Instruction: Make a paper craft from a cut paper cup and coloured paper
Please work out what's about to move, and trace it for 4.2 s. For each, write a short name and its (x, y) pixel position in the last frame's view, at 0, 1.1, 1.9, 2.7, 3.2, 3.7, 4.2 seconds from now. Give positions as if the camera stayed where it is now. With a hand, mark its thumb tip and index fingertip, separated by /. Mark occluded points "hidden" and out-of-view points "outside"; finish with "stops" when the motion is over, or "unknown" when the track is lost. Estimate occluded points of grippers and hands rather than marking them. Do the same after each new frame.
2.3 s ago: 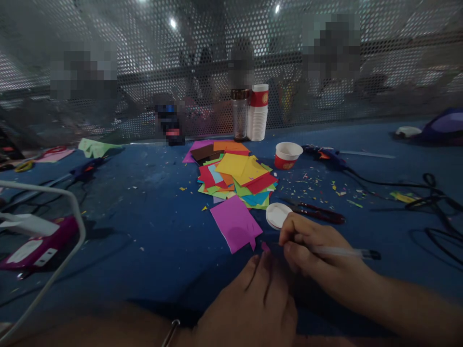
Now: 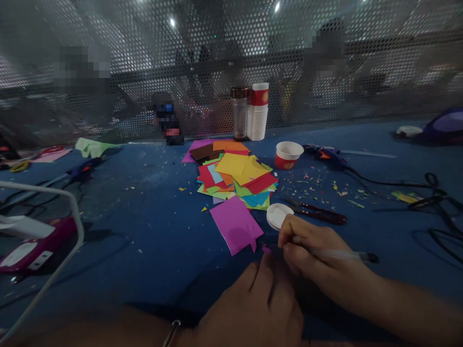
left hand: (293, 307)/(293, 273) (290, 310)/(291, 278) (293, 306)/(293, 277) (291, 302)/(292, 273) (288, 307)/(288, 278) stops

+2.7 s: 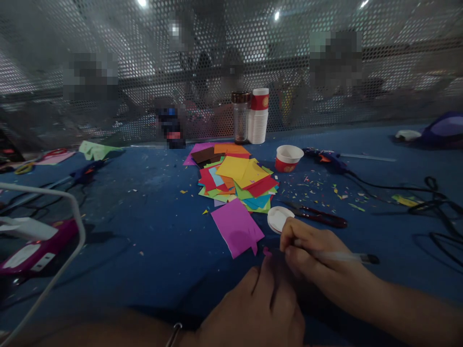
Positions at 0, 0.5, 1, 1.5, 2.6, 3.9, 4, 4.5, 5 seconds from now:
left hand: (292, 306)/(293, 276) (290, 311)/(289, 282) (289, 310)/(289, 284) (289, 311)/(288, 282) (285, 313)/(285, 287) (293, 307)/(294, 279) (293, 307)/(296, 277) (291, 310)/(290, 283) (292, 309)/(292, 281)

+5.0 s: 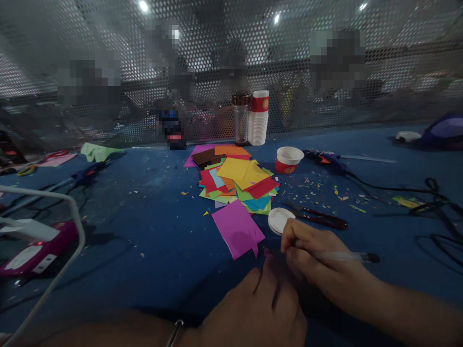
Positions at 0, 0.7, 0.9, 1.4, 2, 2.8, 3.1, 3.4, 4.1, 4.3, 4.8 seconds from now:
clear ballpoint pen: (327, 255) (326, 256) (326, 256) (325, 256) (327, 255) (324, 256) (330, 255) (337, 243) (339, 224) (344, 218) (325, 219)
small purple paper cutout with rounded end: (267, 254) (267, 255) (267, 255) (267, 255) (267, 255) (267, 253) (268, 255) (269, 256) (272, 257) (277, 257) (283, 263)
left hand: (293, 311)/(293, 283) (286, 313)/(286, 288) (291, 310)/(291, 286) (292, 310)/(290, 282) (288, 310)/(288, 287) (289, 311)/(289, 282) (295, 311)/(291, 284) (299, 316)/(292, 290) outside/(291, 288) outside/(293, 289) outside/(294, 288)
right hand: (289, 250)/(288, 259) (289, 250)/(288, 260) (289, 251)/(288, 259) (288, 250)/(287, 259) (289, 252)/(289, 261) (287, 252)/(287, 261) (288, 250)/(286, 256) (292, 228)/(290, 233) (299, 209)/(293, 208) (302, 201)/(295, 202) (304, 210)/(294, 207)

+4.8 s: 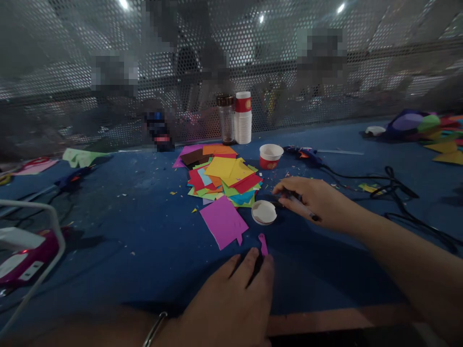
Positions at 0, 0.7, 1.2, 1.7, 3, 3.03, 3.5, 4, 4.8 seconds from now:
purple paper sheet: (224, 222) (224, 222) (227, 223) (226, 222) (186, 206) stops
black paper square: hidden hidden hidden hidden hidden hidden (197, 161) (198, 157) (183, 171)
left hand: (274, 343)/(274, 269) (240, 217)/(247, 215) (236, 221)/(219, 195) (229, 213)/(221, 198) (190, 157)/(187, 151) (189, 157)/(186, 150) (192, 165)/(190, 159) (190, 153)/(189, 147) (189, 161)/(182, 154)
right hand: (282, 200)/(274, 198) (294, 200)/(281, 203) (298, 199)/(289, 201) (303, 189)/(289, 195) (302, 190)/(289, 196) (302, 190)/(289, 196) (300, 190)/(288, 196) stops

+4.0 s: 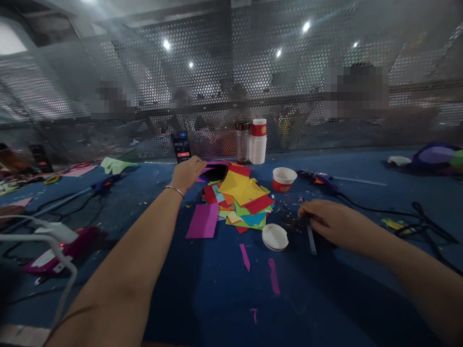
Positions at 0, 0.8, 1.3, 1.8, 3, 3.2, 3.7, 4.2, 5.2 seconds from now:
clear ballpoint pen: (310, 234) (311, 235) (308, 232) (296, 227) hidden hidden hidden hidden hidden
black paper square: (213, 173) (199, 185) (197, 185) hidden (235, 194) (248, 201) (252, 204) (255, 204) (257, 207)
dark-handled scissors: (298, 226) (298, 226) (298, 226) (302, 225) (299, 213) (298, 210) (295, 214) (290, 220) (288, 223)
left hand: (207, 170)/(207, 164) (205, 177)/(200, 170) (196, 176)/(194, 172) unknown
right hand: (311, 219)/(300, 222) (313, 219)/(298, 221) (309, 223)/(303, 225) (312, 230)/(307, 227) unknown

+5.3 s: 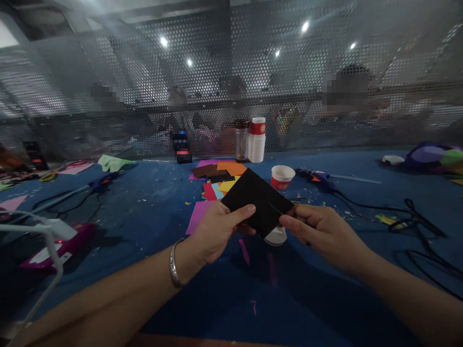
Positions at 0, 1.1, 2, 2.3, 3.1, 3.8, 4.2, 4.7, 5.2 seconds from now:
black paper square: (257, 202) (268, 218) (265, 216) (265, 217) (261, 209) (265, 216) (263, 211) (263, 218) (263, 217)
dark-handled scissors: (288, 215) (294, 227) (293, 227) (292, 228) (293, 230) (299, 235) (296, 235) stops
left hand: (263, 206)/(263, 209) (277, 222)/(273, 222) (272, 217)/(270, 215) (267, 208)/(264, 208) (263, 204)/(259, 205) (266, 209)/(262, 208) (268, 211)/(262, 207) stops
right hand: (278, 216)/(291, 237) (279, 219)/(272, 226) (278, 218)/(273, 227) (278, 222)/(268, 223) (275, 215)/(280, 228) (281, 222)/(285, 230) (279, 214)/(282, 228) (275, 218)/(281, 228) (274, 223)/(278, 226)

